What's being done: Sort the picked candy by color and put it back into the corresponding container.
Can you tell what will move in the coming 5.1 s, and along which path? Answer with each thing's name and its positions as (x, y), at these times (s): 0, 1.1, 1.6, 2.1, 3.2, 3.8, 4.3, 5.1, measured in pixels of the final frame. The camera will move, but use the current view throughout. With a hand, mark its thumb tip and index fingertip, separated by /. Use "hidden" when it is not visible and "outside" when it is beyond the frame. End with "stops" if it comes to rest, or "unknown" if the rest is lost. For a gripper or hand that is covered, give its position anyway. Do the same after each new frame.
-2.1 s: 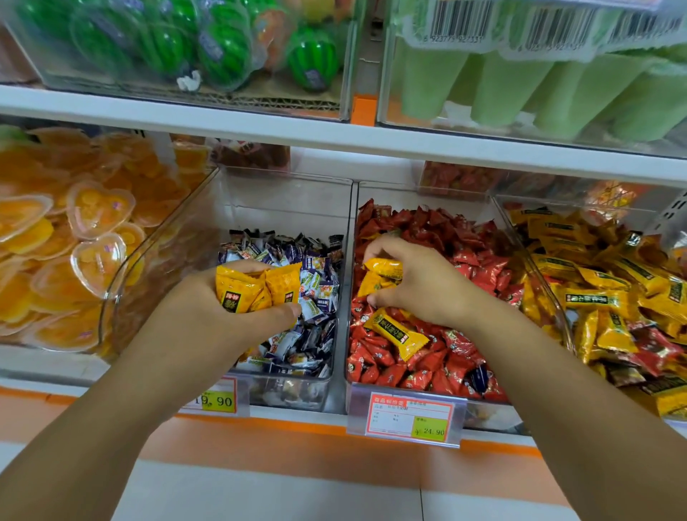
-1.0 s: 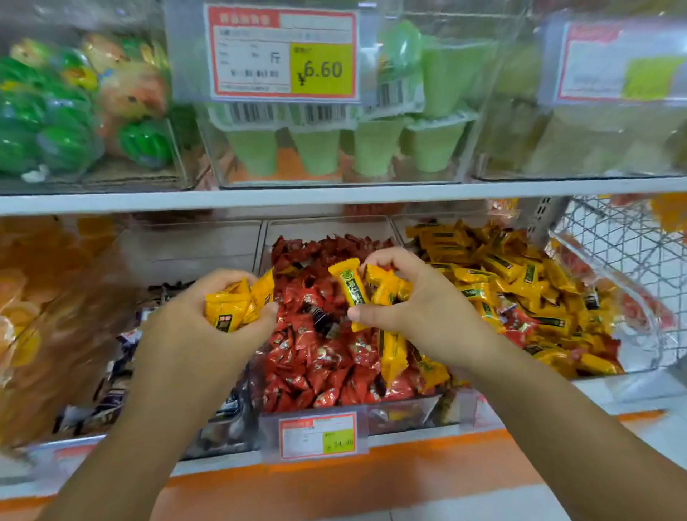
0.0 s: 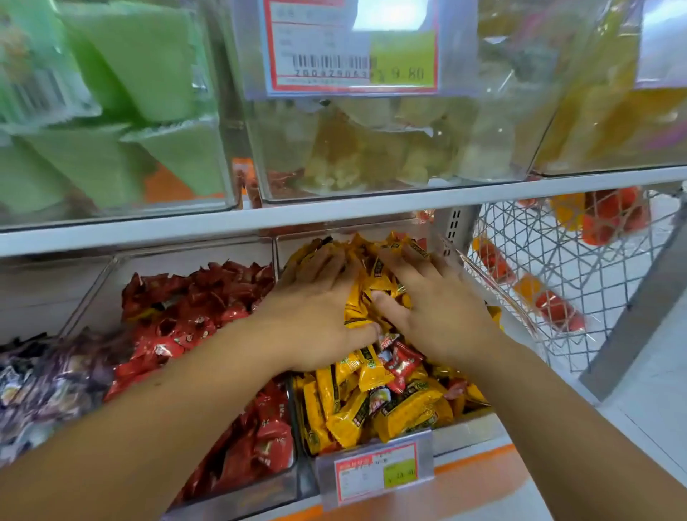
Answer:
blue and white candy: hidden (171, 375) (168, 340) (175, 390) hidden hidden hidden hidden
yellow candy with black label: hidden hidden hidden (173, 417) (92, 379) outside outside outside
blue and white candy: hidden hidden hidden hidden hidden hidden (189, 370) (95, 364)
left hand: (379, 326)/(360, 252) (28, 441)/(46, 354) (7, 475)/(20, 368) (11, 475)/(20, 370) (83, 413)/(87, 356) outside outside outside/(4, 430)
right hand: (369, 294)/(378, 244) (169, 388)/(153, 346) (164, 350)/(156, 347) (166, 430)/(142, 400) (93, 399)/(81, 369) (183, 362)/(143, 380) (182, 342)/(182, 340) (71, 372)/(76, 355)

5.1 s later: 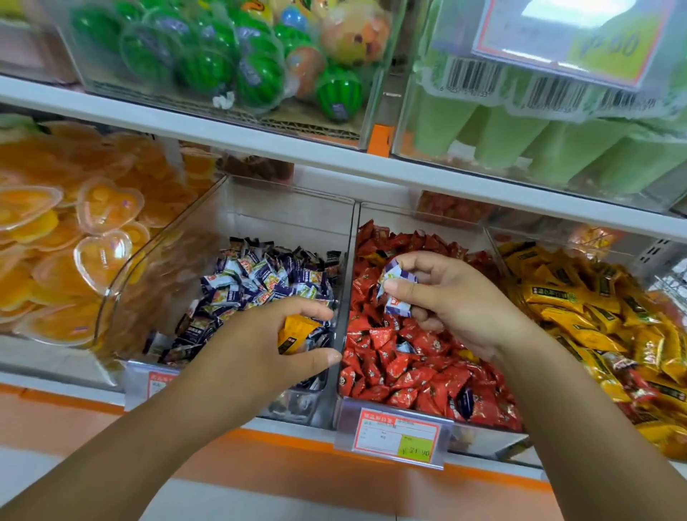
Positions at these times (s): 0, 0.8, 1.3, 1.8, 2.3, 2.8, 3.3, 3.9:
blue and white candy: (406, 347) (406, 347) (405, 326) (405, 304) hidden hidden hidden hidden
blue and white candy: hidden hidden hidden hidden hidden hidden (387, 322) (414, 302)
left hand: (337, 347)/(338, 312) (347, 347)/(337, 322) (352, 351)/(339, 324) (353, 353)/(339, 326) (349, 354)/(335, 328) stops
right hand: (382, 287)/(379, 275) (419, 282)/(407, 267) (397, 358)/(386, 335) (409, 299)/(414, 301) (383, 260)/(372, 253) (403, 341)/(408, 337) (388, 332)/(366, 291) (399, 321)/(397, 302)

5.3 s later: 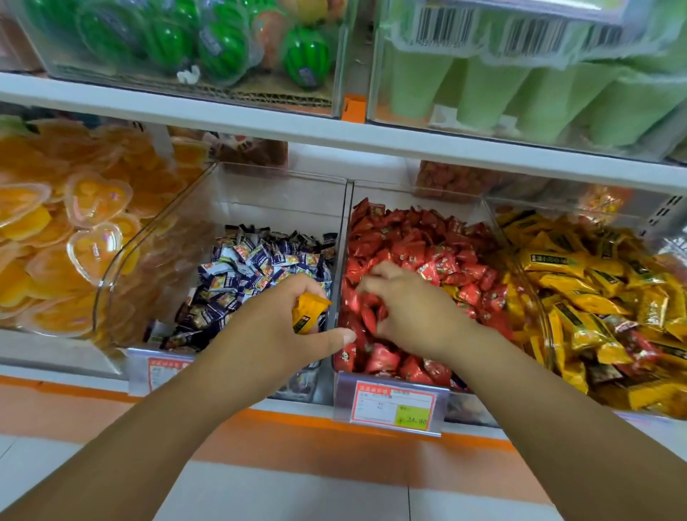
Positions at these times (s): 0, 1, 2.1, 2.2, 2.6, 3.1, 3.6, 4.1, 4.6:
yellow candy with black label: (308, 312) (302, 313) (297, 255) (298, 258) (293, 256) (298, 259) (331, 268) (323, 264) (292, 277)
yellow candy with black label: hidden hidden hidden hidden (463, 330) (464, 328) (442, 291) (355, 252) (325, 271)
left hand: (356, 330)/(329, 308) (352, 331)/(329, 308) (333, 259)/(336, 279) (335, 261)/(338, 279) (359, 296)/(322, 290) (329, 264)/(324, 282) (365, 275)/(381, 266) (359, 273)/(330, 288) (341, 287)/(297, 296)
right hand: (369, 322)/(353, 294) (378, 299)/(369, 290) (464, 318)/(438, 313) (452, 311)/(435, 305) (460, 332)/(451, 317) (450, 328)/(452, 319) (445, 264)/(446, 273) (468, 332)/(454, 320) (450, 375)/(436, 371)

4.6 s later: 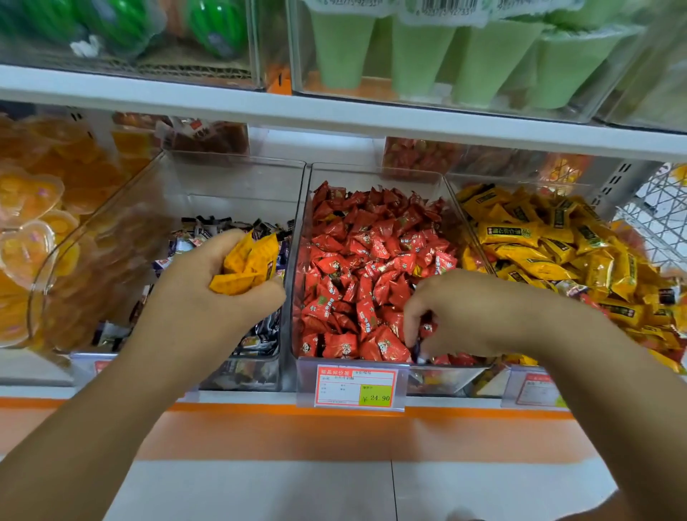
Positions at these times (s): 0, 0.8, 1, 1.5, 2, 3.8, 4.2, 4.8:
yellow candy with black label: (238, 265) (244, 308) (248, 301) (251, 291) (251, 293) (218, 261) (250, 257) (306, 250)
yellow candy with black label: (263, 256) (268, 302) (270, 296) (273, 286) (274, 289) hidden hidden hidden
yellow candy with black label: hidden hidden (382, 269) (382, 269) (375, 267) (231, 244) (267, 234) (354, 210)
yellow candy with black label: hidden hidden hidden hidden hidden (373, 273) (380, 267) (338, 234)
left hand: (291, 272)/(246, 285) (302, 317)/(247, 295) (305, 312)/(265, 291) (312, 296)/(276, 266) (308, 301)/(286, 254) (281, 275)/(267, 233) unknown
right hand: (412, 351)/(398, 349) (340, 220)/(327, 202) (386, 294)/(378, 251) (398, 274)/(374, 252) (382, 282)/(373, 253) (398, 245)/(378, 219) (379, 287)/(376, 274) (363, 265)/(358, 225)

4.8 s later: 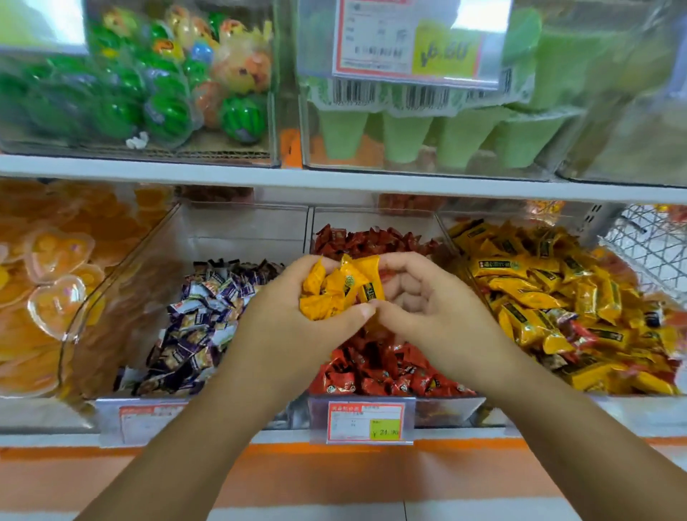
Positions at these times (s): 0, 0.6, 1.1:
left hand: (381, 302)/(364, 279) (528, 249)/(534, 204) (550, 284)/(530, 231)
right hand: (368, 304)/(362, 268) (602, 259)/(601, 238) (558, 263)/(564, 232)

